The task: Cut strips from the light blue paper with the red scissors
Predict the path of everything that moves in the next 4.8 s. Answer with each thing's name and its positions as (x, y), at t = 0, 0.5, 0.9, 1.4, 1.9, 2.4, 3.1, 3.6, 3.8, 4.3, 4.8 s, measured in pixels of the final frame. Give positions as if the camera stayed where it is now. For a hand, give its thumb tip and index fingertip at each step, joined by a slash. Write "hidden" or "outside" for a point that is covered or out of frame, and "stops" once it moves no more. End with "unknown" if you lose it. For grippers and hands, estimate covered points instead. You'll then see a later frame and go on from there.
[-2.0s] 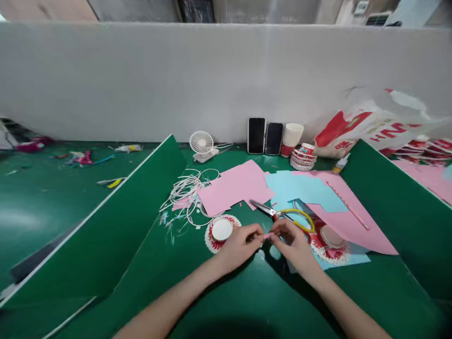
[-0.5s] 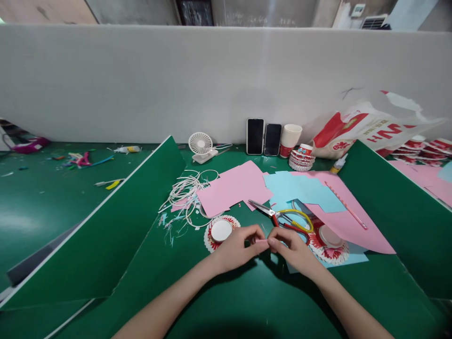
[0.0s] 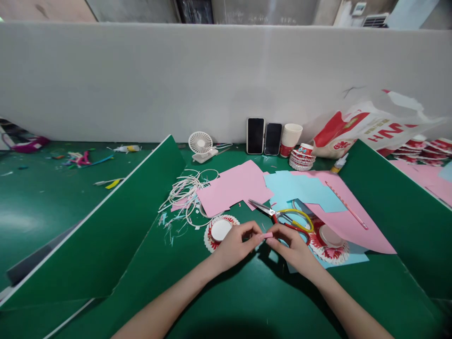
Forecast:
left hand: (267, 234)/(262, 242) (266, 235)/(263, 242) (266, 234)/(263, 243) (266, 235)/(264, 243) (266, 234)/(268, 235) (265, 231)/(265, 228) (265, 233)/(265, 232) (262, 234)/(264, 234) (257, 229)/(261, 227) (260, 233)/(266, 231) (263, 245)/(270, 234)
right hand: (268, 238)/(267, 240) (269, 237)/(267, 235) (269, 236)/(269, 236) (270, 235)/(268, 235) (272, 233)/(268, 232) (275, 232)/(270, 230) (274, 234)/(273, 234) (272, 234)/(268, 233) (278, 227)/(273, 221) (274, 230)/(271, 233) (274, 230)/(271, 230)

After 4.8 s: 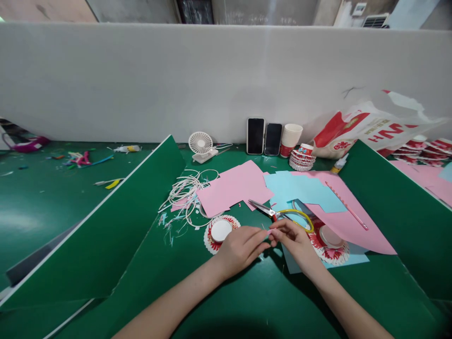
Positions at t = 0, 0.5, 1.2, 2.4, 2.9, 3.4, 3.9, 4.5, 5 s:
small pink paper strip: (269, 233) (266, 239) (269, 247) (268, 233) (266, 226) (266, 231) (267, 235) stops
left hand: (263, 245)/(270, 234) (264, 238)/(264, 246) (271, 246)/(265, 251) (263, 233)/(261, 238) (258, 225)/(260, 222) (264, 234)/(269, 229) (267, 237)/(267, 236) (268, 239)/(267, 241) (268, 240)/(268, 241)
right hand: (273, 231)/(271, 230) (268, 237)/(268, 242) (270, 243)/(274, 249) (276, 230)/(277, 237) (276, 227)/(276, 231) (271, 237)/(266, 236) (272, 236)/(269, 239) stops

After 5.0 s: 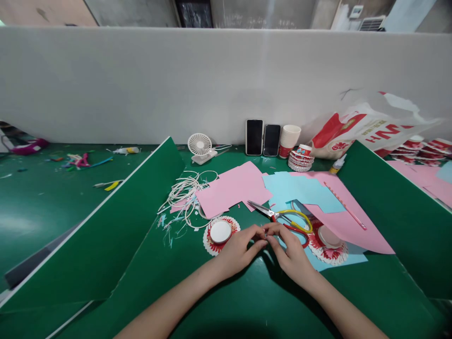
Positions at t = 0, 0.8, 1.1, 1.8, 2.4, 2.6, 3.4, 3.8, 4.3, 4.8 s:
left hand: (266, 240)/(267, 242) (266, 240)/(266, 240) (265, 241)/(267, 243) (263, 236)/(266, 233) (265, 237)/(266, 233) (265, 236)/(265, 234) (264, 233)/(264, 233) (263, 235)/(263, 237) (265, 236)/(265, 241) (262, 241)/(260, 248)
right hand: (271, 238)/(268, 240) (271, 238)/(268, 239) (270, 238)/(267, 239) (270, 234)/(266, 225) (270, 231)/(267, 235) (270, 232)/(268, 235) (271, 232)/(269, 236) (270, 235)/(268, 236) (270, 235)/(269, 238) (268, 240)/(266, 246)

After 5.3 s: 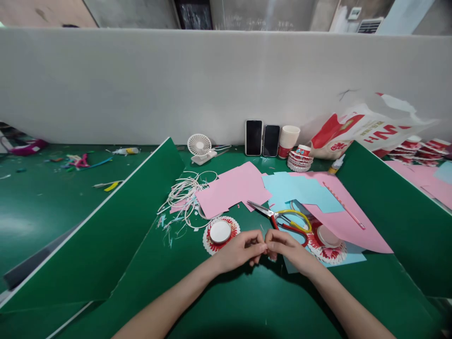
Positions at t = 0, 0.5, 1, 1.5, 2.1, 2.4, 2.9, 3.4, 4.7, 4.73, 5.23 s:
small pink paper strip: (267, 248) hidden hidden hidden (262, 234) (262, 231) (261, 236) (262, 236) (262, 242) (262, 242) (245, 227)
left hand: (268, 247)/(262, 253) (270, 259)/(258, 264) (270, 254)/(260, 262) (270, 253)/(259, 258) (262, 229)/(260, 239) (262, 228)/(261, 235) (262, 231)/(260, 237) (261, 231)/(258, 238) (264, 242)/(259, 247) (264, 241)/(259, 246) (247, 226)/(240, 236)
right hand: (267, 244)/(271, 251) (265, 255)/(270, 266) (265, 253)/(270, 263) (266, 252)/(269, 262) (267, 233)/(267, 243) (267, 238)/(264, 238) (262, 243)/(262, 243) (265, 239)/(265, 241) (268, 234)/(266, 240) (269, 233)/(267, 237) (284, 225)/(284, 216)

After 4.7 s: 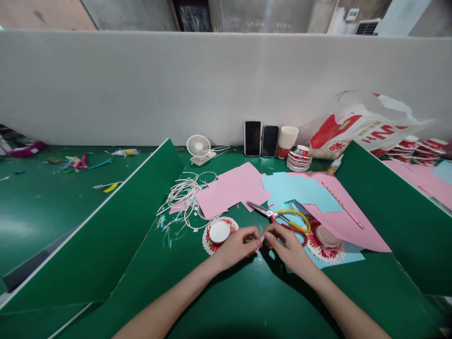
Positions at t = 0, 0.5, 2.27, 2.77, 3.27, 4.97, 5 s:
small pink paper strip: (261, 242) (244, 227) (195, 244) stops
scissors with red and yellow handles: (273, 217) (272, 216) (295, 214) (306, 206) (312, 205) (279, 215) (278, 215)
light blue paper with notched edges: (297, 191) (297, 191) (299, 188) (282, 171) (277, 186) (219, 156) (216, 155)
left hand: (263, 241)/(258, 246) (246, 226)/(239, 236) (290, 208)/(295, 199) (272, 172)/(273, 160) (253, 192)/(253, 176) (226, 178)/(232, 173) (225, 177)/(232, 173)
right hand: (268, 233)/(266, 237) (283, 225)/(283, 216) (286, 221)/(290, 218) (298, 213)/(293, 215) (294, 213)/(299, 212) (281, 225)/(277, 228) (280, 226)/(277, 229)

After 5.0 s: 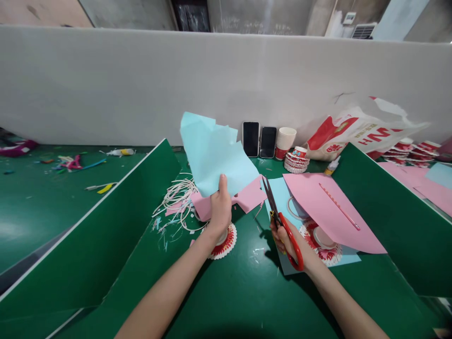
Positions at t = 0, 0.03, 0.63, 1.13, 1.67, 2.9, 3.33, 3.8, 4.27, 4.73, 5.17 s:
scissors with red and yellow handles: (276, 217) (275, 217) (276, 217) (276, 217) (276, 217) (277, 217) (275, 218) (270, 223) (267, 228) stops
light blue paper with notched edges: (216, 157) (213, 156) (236, 164) (239, 164) (239, 163) (239, 163) (237, 161) (239, 172) (247, 177) (251, 179) (251, 178)
left hand: (223, 179)/(229, 174) (222, 179)/(229, 174) (240, 182)/(244, 180) (240, 183)/(237, 173) (239, 182)/(235, 172) (241, 182)/(235, 171) (236, 176)/(235, 167) (232, 177)/(237, 173) (237, 182)/(242, 180) (241, 183)/(248, 180) (241, 183)/(248, 182)

